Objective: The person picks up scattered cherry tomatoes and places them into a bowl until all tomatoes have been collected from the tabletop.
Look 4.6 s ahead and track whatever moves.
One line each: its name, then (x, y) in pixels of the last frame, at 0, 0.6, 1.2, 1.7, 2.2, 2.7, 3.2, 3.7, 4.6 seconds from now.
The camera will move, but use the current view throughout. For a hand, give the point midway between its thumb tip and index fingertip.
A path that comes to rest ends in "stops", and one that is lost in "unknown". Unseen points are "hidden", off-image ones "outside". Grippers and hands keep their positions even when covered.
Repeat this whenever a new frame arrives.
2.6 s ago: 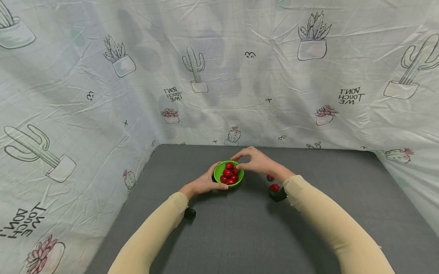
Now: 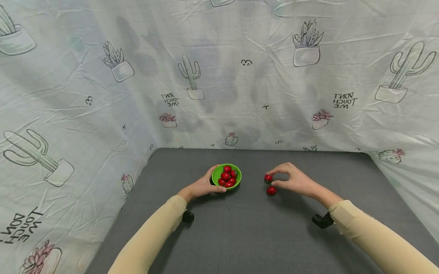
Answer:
red cherry tomato: (272, 190) (272, 190) (272, 190) (269, 191) (269, 192) (268, 192) (269, 192) (270, 191) (259, 175)
right hand: (269, 180) (273, 186) (272, 190) (270, 192) (269, 193) (269, 194) (267, 194) (267, 193) (257, 176)

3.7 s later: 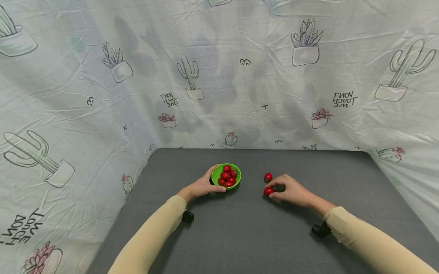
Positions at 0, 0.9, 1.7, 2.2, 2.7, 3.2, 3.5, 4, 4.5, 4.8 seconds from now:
red cherry tomato: (269, 191) (258, 175) (246, 171) (242, 169) (240, 169) (236, 170) (234, 172) (234, 175) (235, 180) (235, 180)
right hand: (267, 193) (256, 177) (243, 172) (239, 171) (237, 170) (234, 171) (232, 174) (231, 175) (232, 175) (234, 172)

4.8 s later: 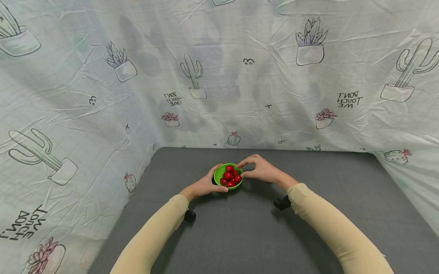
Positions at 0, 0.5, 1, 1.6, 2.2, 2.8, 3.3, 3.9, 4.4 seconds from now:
right hand: (237, 172) (241, 169) (249, 168) (263, 169) (269, 170) (271, 175) (271, 176) (269, 177) (269, 180)

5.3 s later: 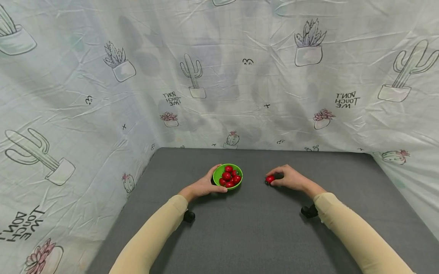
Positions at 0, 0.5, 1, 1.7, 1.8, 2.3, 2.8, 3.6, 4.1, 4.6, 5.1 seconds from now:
red cherry tomato: (270, 179) (264, 171) (256, 165) (240, 163) (237, 163) (229, 164) (223, 165) (219, 173) stops
right hand: (267, 181) (262, 173) (253, 167) (237, 165) (235, 165) (226, 166) (220, 167) (217, 168) (223, 167) (240, 170) (259, 178)

